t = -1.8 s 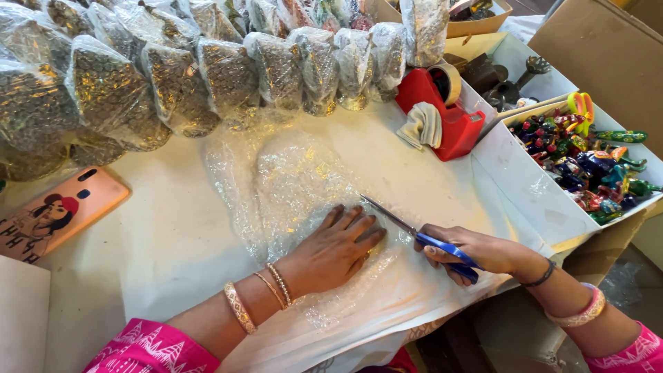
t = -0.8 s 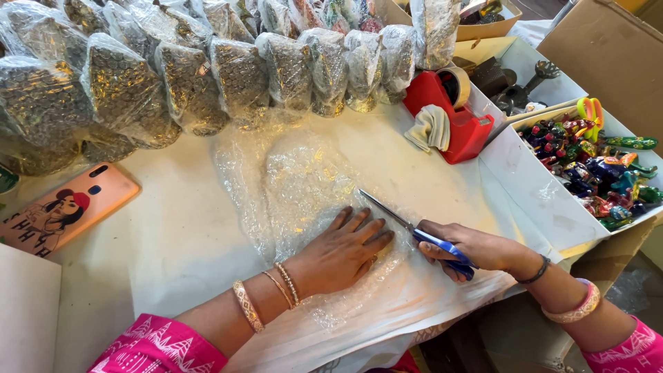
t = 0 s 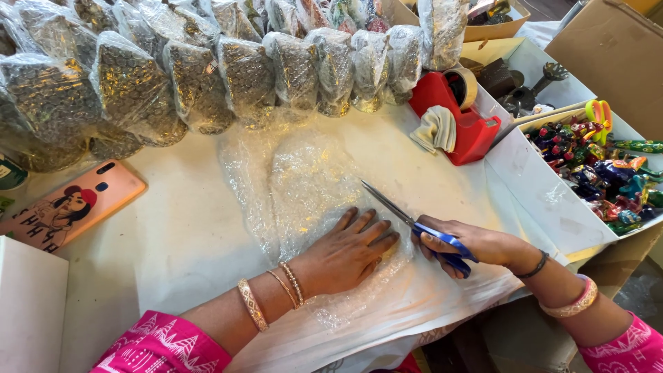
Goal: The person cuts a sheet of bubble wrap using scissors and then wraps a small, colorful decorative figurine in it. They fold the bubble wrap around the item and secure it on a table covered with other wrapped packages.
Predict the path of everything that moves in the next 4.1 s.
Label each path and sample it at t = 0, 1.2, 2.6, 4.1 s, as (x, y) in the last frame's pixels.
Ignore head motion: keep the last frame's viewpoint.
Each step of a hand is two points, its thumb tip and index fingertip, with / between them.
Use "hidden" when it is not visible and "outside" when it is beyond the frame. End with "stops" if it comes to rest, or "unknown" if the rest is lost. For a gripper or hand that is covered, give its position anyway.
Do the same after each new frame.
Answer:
blue-handled scissors: (418, 228) (410, 220) (407, 214) (409, 206)
clear bubble wrap sheet: (313, 209) (312, 208) (314, 208) (326, 219)
left hand: (376, 264)/(395, 236) (380, 265)/(398, 237) (383, 264)/(398, 239) (351, 214)/(333, 169)
right hand: (422, 236)/(422, 249) (410, 234)/(417, 239) (410, 220)/(419, 237) (409, 215)/(422, 225)

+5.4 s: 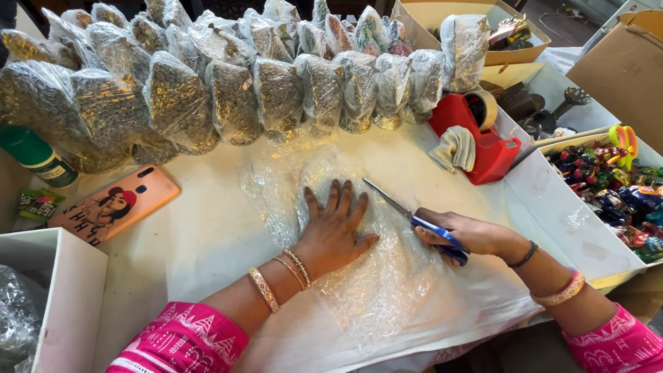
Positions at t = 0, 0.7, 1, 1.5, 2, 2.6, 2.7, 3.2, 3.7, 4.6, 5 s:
blue-handled scissors: (416, 220) (409, 213) (407, 208) (404, 203) (412, 200) (481, 245) (484, 253) (486, 250) (450, 255) (408, 216) (411, 221)
clear bubble wrap sheet: (340, 236) (340, 237) (341, 235) (341, 235) (344, 235) (344, 243) (345, 244) (344, 240) (344, 254) (349, 254) (351, 257)
left hand: (375, 238)/(362, 194) (375, 237)/(367, 195) (375, 237)/(368, 196) (375, 239)/(369, 199) (376, 238)/(371, 200) (370, 242)/(357, 195) (375, 245)/(371, 197) (405, 302)/(425, 271) (362, 228)/(349, 185) (370, 238)/(357, 192) (371, 240)/(354, 197)
right hand: (415, 232)/(428, 240) (406, 227)/(421, 230) (406, 218)/(420, 227) (402, 213)/(413, 220) (411, 209)/(422, 218) (484, 260)/(469, 260) (488, 270)/(474, 266) (489, 265)/(473, 261) (455, 271)/(445, 273) (403, 225)/(418, 235) (404, 241)/(423, 236)

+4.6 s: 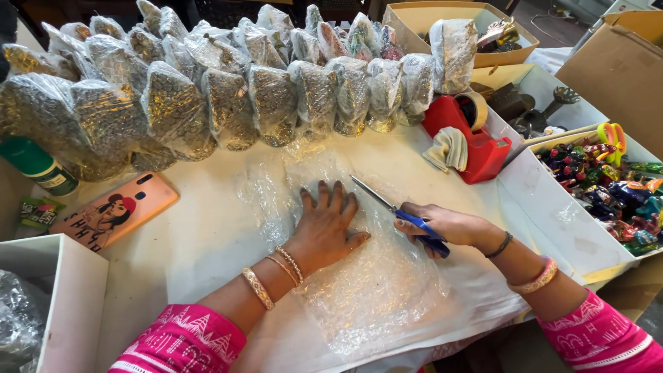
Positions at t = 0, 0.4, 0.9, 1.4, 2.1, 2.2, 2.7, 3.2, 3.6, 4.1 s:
blue-handled scissors: (401, 213) (404, 218) (394, 210) (394, 205) (404, 208) (404, 211) (385, 200) (381, 195) (375, 192) (368, 185)
left hand: (365, 236)/(351, 193) (367, 238)/(349, 197) (370, 237)/(352, 198) (371, 237)/(352, 198) (344, 214)/(334, 180) (344, 214)/(334, 180) (347, 217)/(334, 183) stops
right hand: (396, 222)/(411, 232) (398, 238)/(417, 233) (386, 229)/(405, 223) (389, 221)/(401, 218) (401, 226)/(415, 225) (400, 230)/(414, 228) (379, 214)/(393, 212) (374, 210)/(390, 208) (367, 204)/(386, 204) (362, 204)/(380, 197)

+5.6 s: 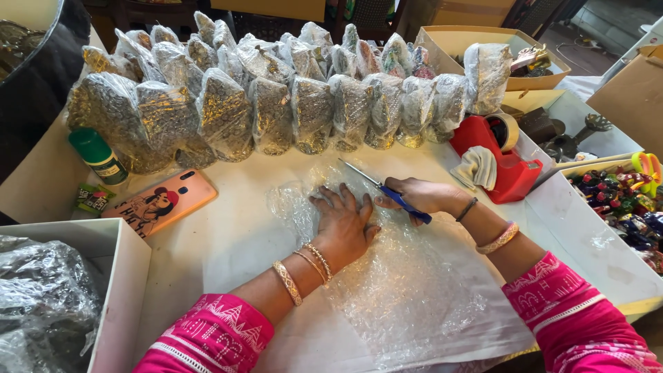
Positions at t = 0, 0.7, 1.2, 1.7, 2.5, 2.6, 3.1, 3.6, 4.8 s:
blue-handled scissors: (384, 190) (380, 185) (380, 183) (381, 178) (396, 179) (394, 180) (394, 180) (388, 181) (388, 180)
clear bubble wrap sheet: (381, 261) (381, 259) (365, 248) (361, 252) (360, 251) (361, 251) (366, 249) (368, 250) (372, 251)
left hand: (375, 229)/(363, 194) (376, 229)/(364, 194) (334, 169)/(315, 144) (333, 155)/(332, 152) (327, 141)/(328, 145) (330, 143)/(330, 147) (330, 140)/(328, 139) (340, 148)/(338, 125) (339, 147)/(337, 118)
right hand: (377, 204)/(394, 202) (376, 198)/(386, 199) (381, 197)/(385, 199) (378, 194)/(377, 192) (391, 203)/(396, 181) (388, 205)/(394, 184) (389, 206)/(394, 186) (381, 203)/(387, 179) (380, 203)/(387, 179)

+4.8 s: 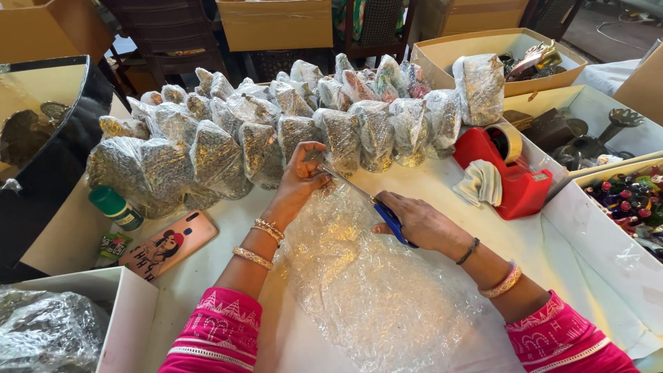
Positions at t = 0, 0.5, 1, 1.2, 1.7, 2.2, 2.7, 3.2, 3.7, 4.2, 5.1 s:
blue-handled scissors: (378, 206) (376, 208) (377, 207) (374, 207) (373, 206) (381, 206) (394, 198) (457, 198) (478, 206) stops
clear bubble wrap sheet: (373, 278) (375, 278) (377, 279) (377, 278) (380, 279) (378, 279) (371, 278) (357, 270) (353, 247) (352, 243) (353, 186)
left hand: (330, 177)/(325, 149) (332, 180)/(329, 154) (340, 186)/(338, 154) (341, 184)/(337, 156) (343, 186)/(338, 156) (346, 187)/(342, 158) (334, 181)/(334, 161) (307, 164)/(311, 153) (307, 147)/(309, 133) (306, 139)/(309, 131) (249, 120)/(234, 111)
right hand: (373, 230)/(380, 203) (372, 232)/(382, 208) (369, 231)/(382, 206) (371, 229)/(379, 207) (370, 227)/(381, 209) (376, 222)/(385, 218) (389, 215)/(390, 208) (461, 227)/(453, 198) (417, 197)/(415, 176) (398, 194)/(393, 199) (438, 161)/(437, 150)

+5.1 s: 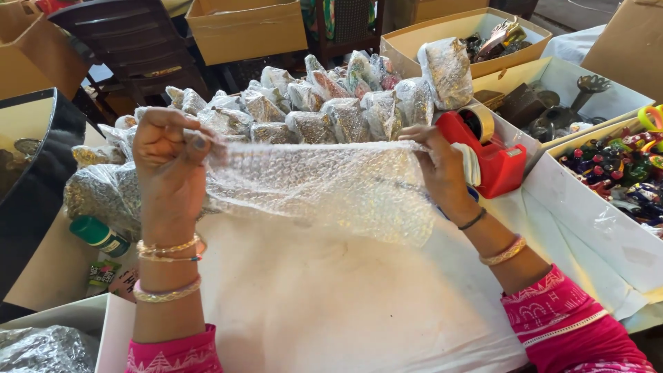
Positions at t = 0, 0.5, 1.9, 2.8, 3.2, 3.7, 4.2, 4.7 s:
clear bubble wrap sheet: (323, 186) (327, 201) (320, 188) (359, 303) (351, 275) (374, 262) stops
thin clear plastic offcut strip: hidden hidden hidden (386, 180) (386, 180) (397, 174) (371, 192) (351, 190)
left hand: (201, 135)/(184, 127) (191, 112)/(183, 103) (207, 129)/(193, 133) (273, 187)/(273, 184) (304, 223)/(296, 206) (333, 260)/(338, 229) (374, 215)/(372, 181) (343, 181)/(340, 177)
right hand: (408, 150)/(405, 139) (416, 145)/(407, 146) (422, 134)/(429, 139) (365, 250)/(354, 256) (367, 214)/(367, 210) (394, 188)/(394, 184) (379, 188)/(380, 179) (407, 199)/(408, 185)

